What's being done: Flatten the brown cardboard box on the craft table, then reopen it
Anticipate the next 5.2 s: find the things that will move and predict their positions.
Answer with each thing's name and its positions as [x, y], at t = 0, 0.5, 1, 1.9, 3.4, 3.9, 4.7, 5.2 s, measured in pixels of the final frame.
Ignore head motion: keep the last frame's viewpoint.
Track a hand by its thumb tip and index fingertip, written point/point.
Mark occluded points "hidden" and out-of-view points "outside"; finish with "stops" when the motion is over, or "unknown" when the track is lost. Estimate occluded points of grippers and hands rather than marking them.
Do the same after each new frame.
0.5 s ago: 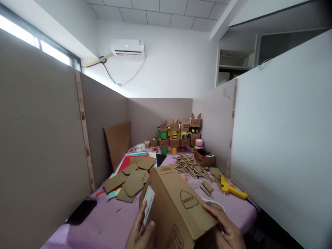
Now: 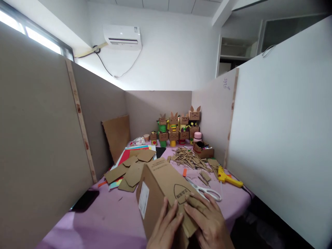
brown cardboard box: [166, 197] [168, 202] [166, 199] [162, 202] [161, 239] [149, 219] [149, 223] [140, 228]
right hand: [197, 220]/[184, 207] [196, 224]/[183, 215] [182, 215]/[181, 202] [186, 205]/[186, 216] outside [170, 244]/[167, 230] [165, 227]/[183, 183] [156, 211]/[168, 182]

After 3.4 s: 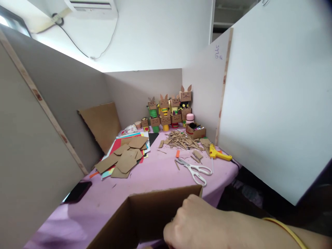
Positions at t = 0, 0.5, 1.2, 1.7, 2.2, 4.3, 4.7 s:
brown cardboard box: [148, 221] [132, 206] [136, 208] [129, 213] [131, 219] [131, 230] [129, 234]
right hand: [175, 248]/[178, 247] [155, 226]/[153, 213] [153, 209]/[171, 165] [146, 194]/[158, 166] [156, 213]/[167, 178] [151, 222]/[159, 172] [149, 219]/[158, 172]

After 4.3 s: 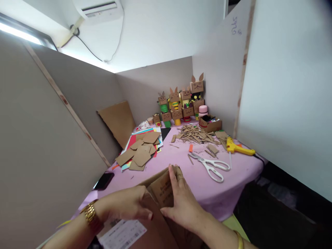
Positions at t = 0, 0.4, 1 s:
brown cardboard box: [148, 218] [146, 221] [145, 226]

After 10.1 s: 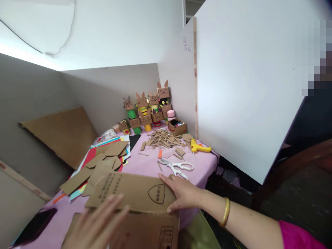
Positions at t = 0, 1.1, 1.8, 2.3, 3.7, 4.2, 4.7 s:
brown cardboard box: [132, 207] [150, 189] [153, 189] [152, 189] [152, 190] [153, 187] [154, 188]
left hand: [119, 229]/[129, 209] [152, 220]/[166, 204] [159, 219]/[155, 200] [152, 221]/[154, 206] [163, 209]/[158, 196] [154, 199]/[153, 200] [158, 216]/[159, 200]
right hand: [167, 218]/[160, 174] [178, 207]/[169, 191] [176, 212]/[167, 210] [175, 217]/[165, 211] [174, 215]/[165, 211] [174, 214]/[166, 212] [172, 209]/[168, 209]

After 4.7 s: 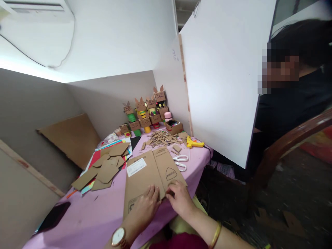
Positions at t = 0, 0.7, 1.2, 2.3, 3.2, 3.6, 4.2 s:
brown cardboard box: [153, 178] [150, 179] [150, 179] [150, 179] [134, 175] [111, 188] [88, 214]
left hand: [158, 201]/[158, 189] [154, 197]/[160, 186] [155, 198]/[162, 187] [152, 201]/[160, 189] [136, 192]/[144, 184] [106, 170]/[116, 169] [76, 172]/[86, 173]
right hand: [169, 194]/[166, 194] [167, 195]/[175, 168] [167, 195]/[174, 169] [166, 196]/[172, 171] [146, 188]/[150, 188] [123, 168]/[120, 170] [110, 176]/[104, 183]

